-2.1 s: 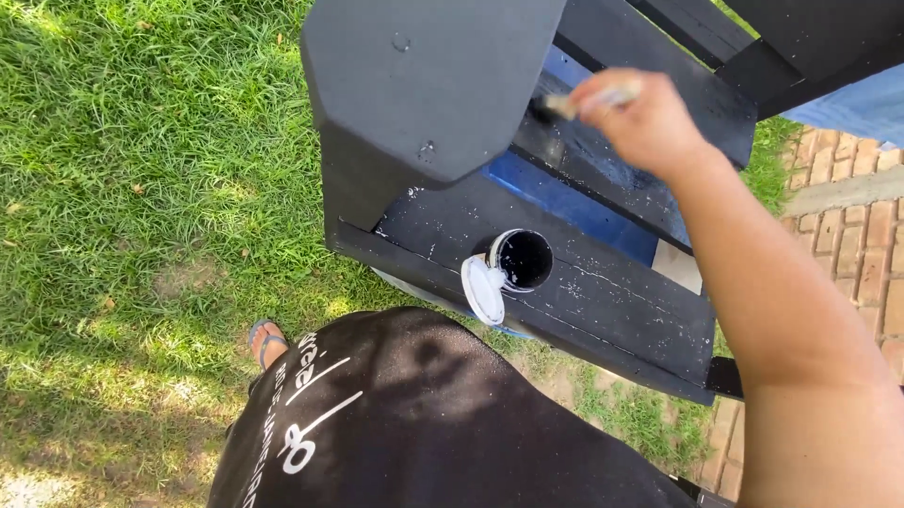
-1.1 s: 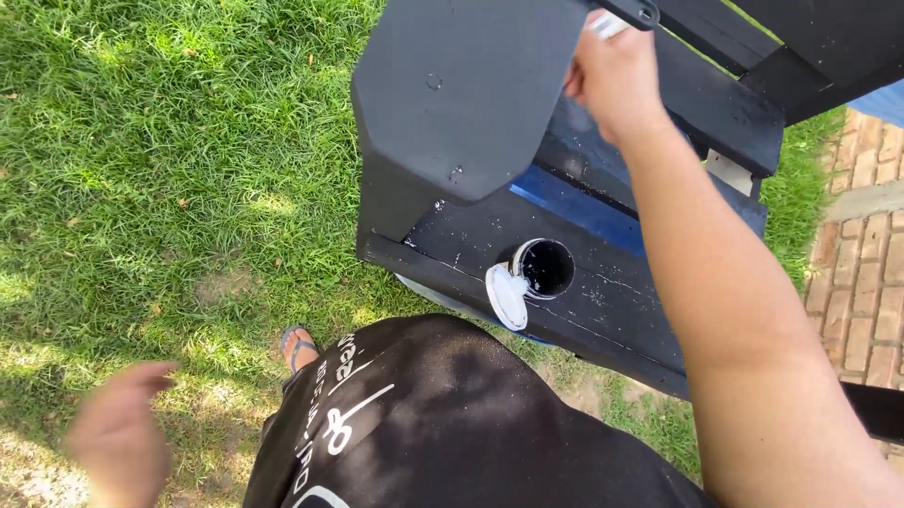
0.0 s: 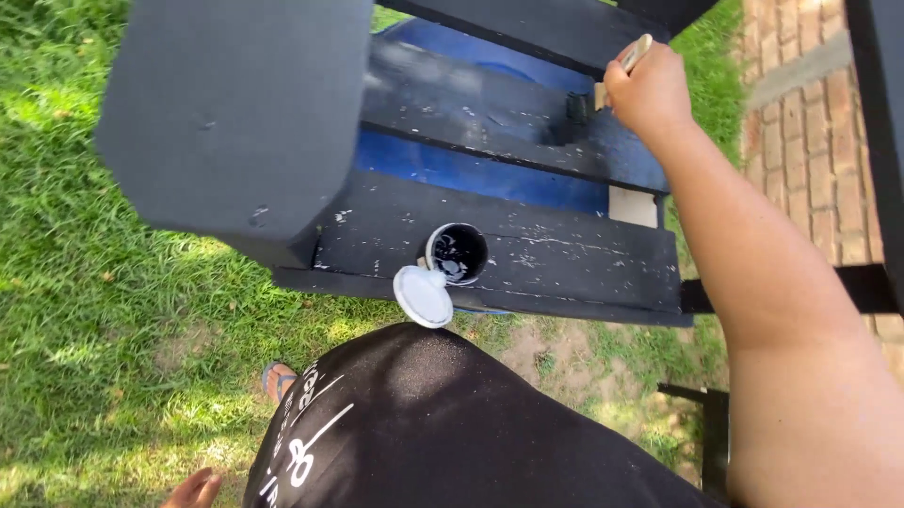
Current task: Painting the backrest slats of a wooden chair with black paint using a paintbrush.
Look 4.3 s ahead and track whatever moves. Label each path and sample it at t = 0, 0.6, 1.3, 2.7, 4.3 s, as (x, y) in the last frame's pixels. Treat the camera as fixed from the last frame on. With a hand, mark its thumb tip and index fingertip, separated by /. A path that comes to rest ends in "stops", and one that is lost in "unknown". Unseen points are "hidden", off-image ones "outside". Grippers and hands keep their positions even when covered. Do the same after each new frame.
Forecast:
wooden-handled paintbrush: (607, 87) (498, 70) (470, 65) (517, 86) hidden
left hand: (225, 467)/(213, 460) (224, 460)/(215, 451) (212, 449)/(204, 443) (221, 461)/(212, 455) (466, 291)/(434, 215)
right hand: (616, 65)/(614, 81) (512, 52)/(507, 61) (491, 48)/(488, 76) (520, 80)/(514, 84) (693, 100)/(692, 121)

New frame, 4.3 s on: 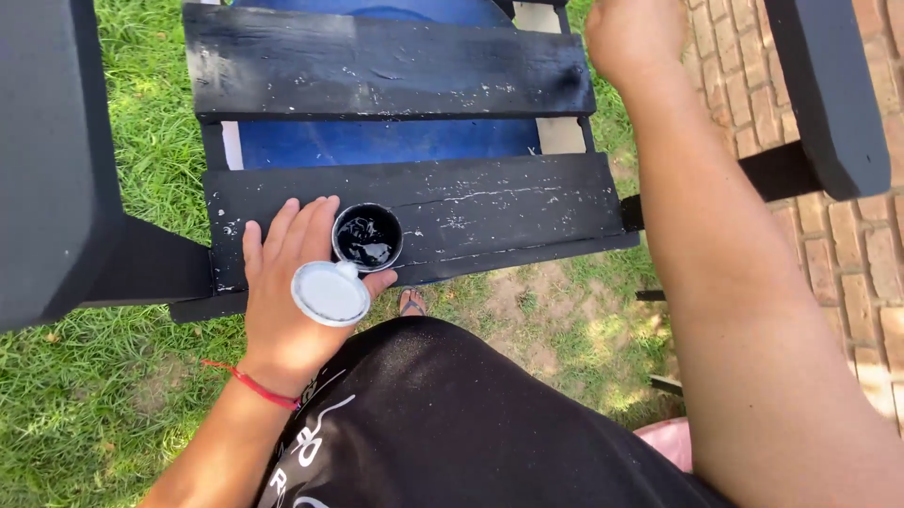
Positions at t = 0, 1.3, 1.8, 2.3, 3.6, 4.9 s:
wooden-handled paintbrush: hidden (610, 47) (618, 106) (581, 339) (489, 319) (531, 161)
black paint jar with white flip lid: (367, 238) (373, 239) (371, 241) (392, 234) (438, 268) (386, 231)
left hand: (391, 277)/(335, 204) (403, 272)/(362, 216) (401, 274)/(365, 210) (407, 256)/(374, 184) (446, 283)/(422, 216) (424, 273)/(377, 204)
right hand: (596, 6)/(599, 30) (598, 50)/(591, 71) (642, 92)/(629, 97) (604, 379)/(602, 369) (466, 351)/(485, 312) (595, 148)/(555, 172)

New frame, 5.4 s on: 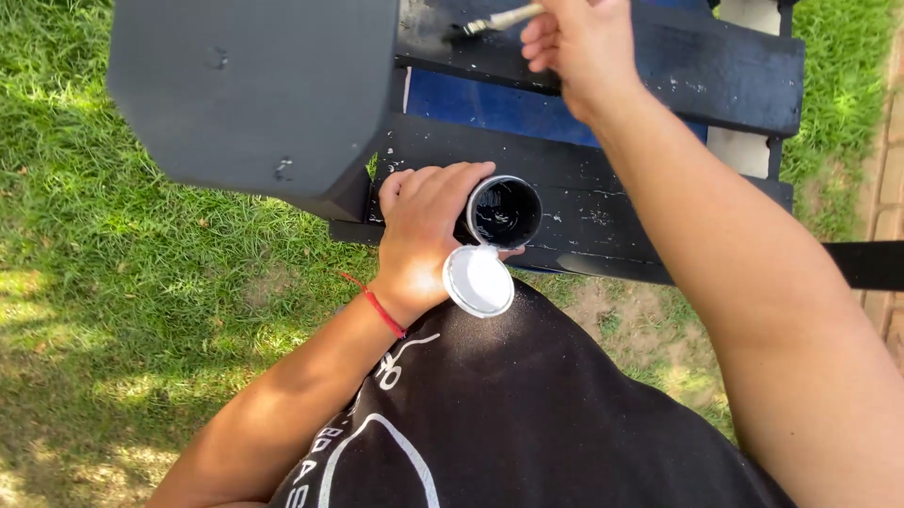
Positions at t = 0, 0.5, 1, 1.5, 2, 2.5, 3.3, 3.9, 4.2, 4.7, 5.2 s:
wooden-handled paintbrush: (508, 18) (502, 21) (505, 2) outside outside outside (631, 43) (535, 22) (515, 35) (526, 40) (527, 43)
black paint jar with white flip lid: (500, 213) (491, 229) (487, 240) (488, 244) (496, 244) (498, 244) (510, 210) stops
left hand: (525, 254)/(493, 173) (511, 267)/(481, 184) (504, 284)/(473, 194) (511, 285)/(470, 198) (511, 282)/(477, 197) (520, 291)/(486, 197) (528, 256)/(494, 185) (523, 255)/(490, 193) (520, 254)/(489, 190) stops
right hand: outside/(539, 12) outside/(539, 21) outside/(529, 8) outside/(481, 18) (489, 3)/(480, 33) outside (681, 16)/(665, 34) outside/(566, 43) (522, 19)/(540, 35) (538, 11)/(538, 28) (549, 16)/(540, 29)

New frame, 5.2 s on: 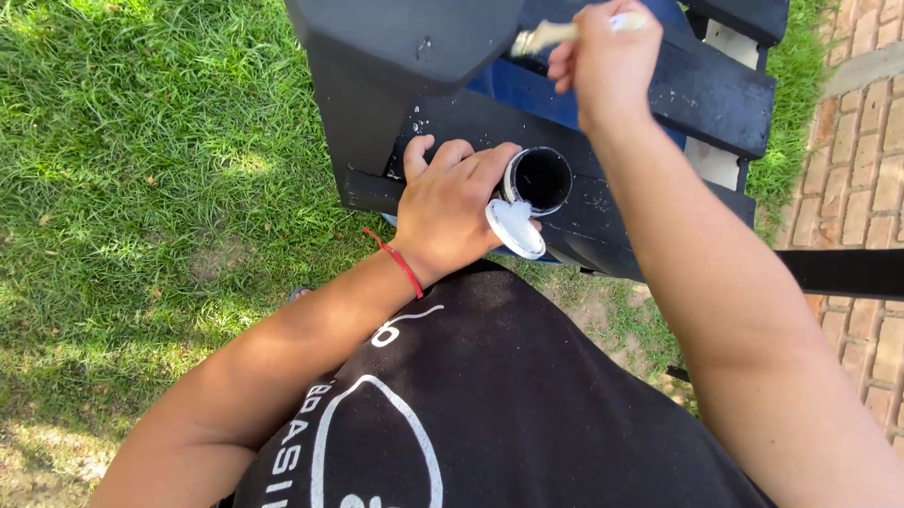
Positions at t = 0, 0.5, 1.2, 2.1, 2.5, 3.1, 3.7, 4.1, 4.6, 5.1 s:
wooden-handled paintbrush: (562, 32) (565, 19) (555, 19) (668, 53) outside (610, 45) (611, 118) (607, 91) (625, 84) outside
right hand: (587, 10)/(577, 21) (587, 12)/(575, 10) outside/(571, 28) (704, 46)/(683, 24) (607, 6)/(602, 24) (619, 34)/(624, 51) (614, 131)/(612, 124) (606, 119)/(600, 107) (641, 88)/(634, 78) (691, 7)/outside

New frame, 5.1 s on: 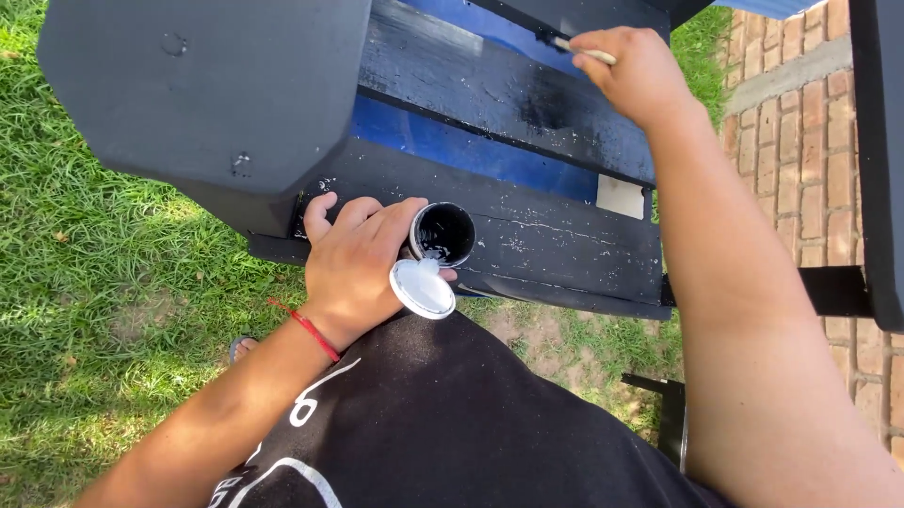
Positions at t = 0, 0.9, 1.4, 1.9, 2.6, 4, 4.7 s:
wooden-handled paintbrush: (576, 48) (568, 35) (556, 50) (551, 41) (554, 31) (532, 11) (568, 68)
left hand: (454, 273)/(421, 215) (455, 269)/(421, 209) (454, 267)/(424, 213) (451, 264)/(420, 212) (441, 257)/(411, 206) (442, 261)/(411, 211) (452, 270)/(421, 211)
right hand: (582, 56)/(578, 45) (569, 58)/(570, 56) (557, 70)/(562, 71) (562, 72)/(562, 70) (557, 34)/(551, 25) (528, 6)/(522, 2) (586, 55)/(585, 55)

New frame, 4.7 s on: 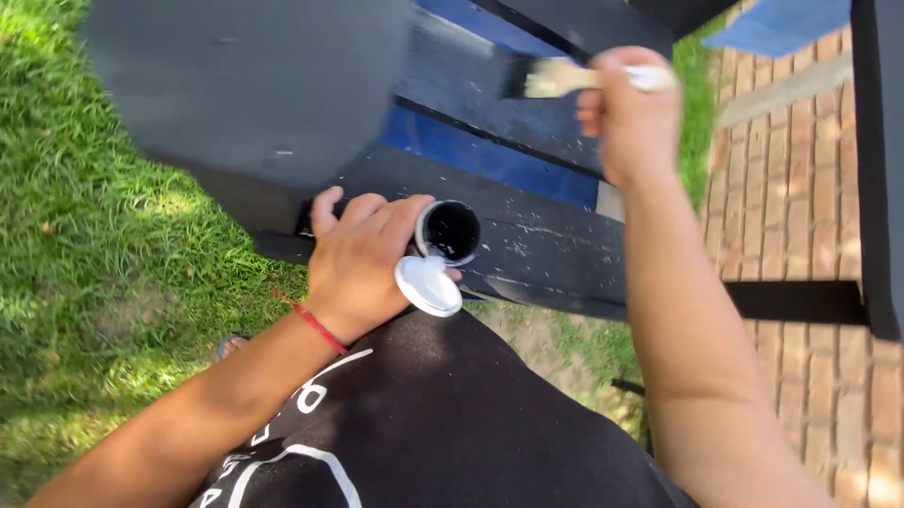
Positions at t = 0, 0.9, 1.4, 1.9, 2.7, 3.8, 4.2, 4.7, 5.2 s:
wooden-handled paintbrush: (579, 76) (603, 139) (718, 271) (608, 367) (552, 322) (685, 218) (638, 155) (608, 138) (692, 168)
black paint jar with white flip lid: (448, 233) (451, 237) (496, 255) (523, 259) (529, 276) (511, 232) (485, 234) stops
left hand: (462, 273)/(431, 214) (465, 283)/(435, 199) (493, 275)/(491, 210) (520, 289)/(514, 214) (520, 310)/(518, 231) (527, 280)/(503, 209) (502, 282)/(480, 207) stops
right hand: (598, 63)/(597, 64) (606, 124)/(602, 129) (748, 306)/(743, 271) (592, 395)/(612, 364) (522, 310)/(540, 297) (728, 221)/(698, 218) (657, 153)/(649, 154) (634, 129)/(623, 139) (649, 118)/(640, 140)

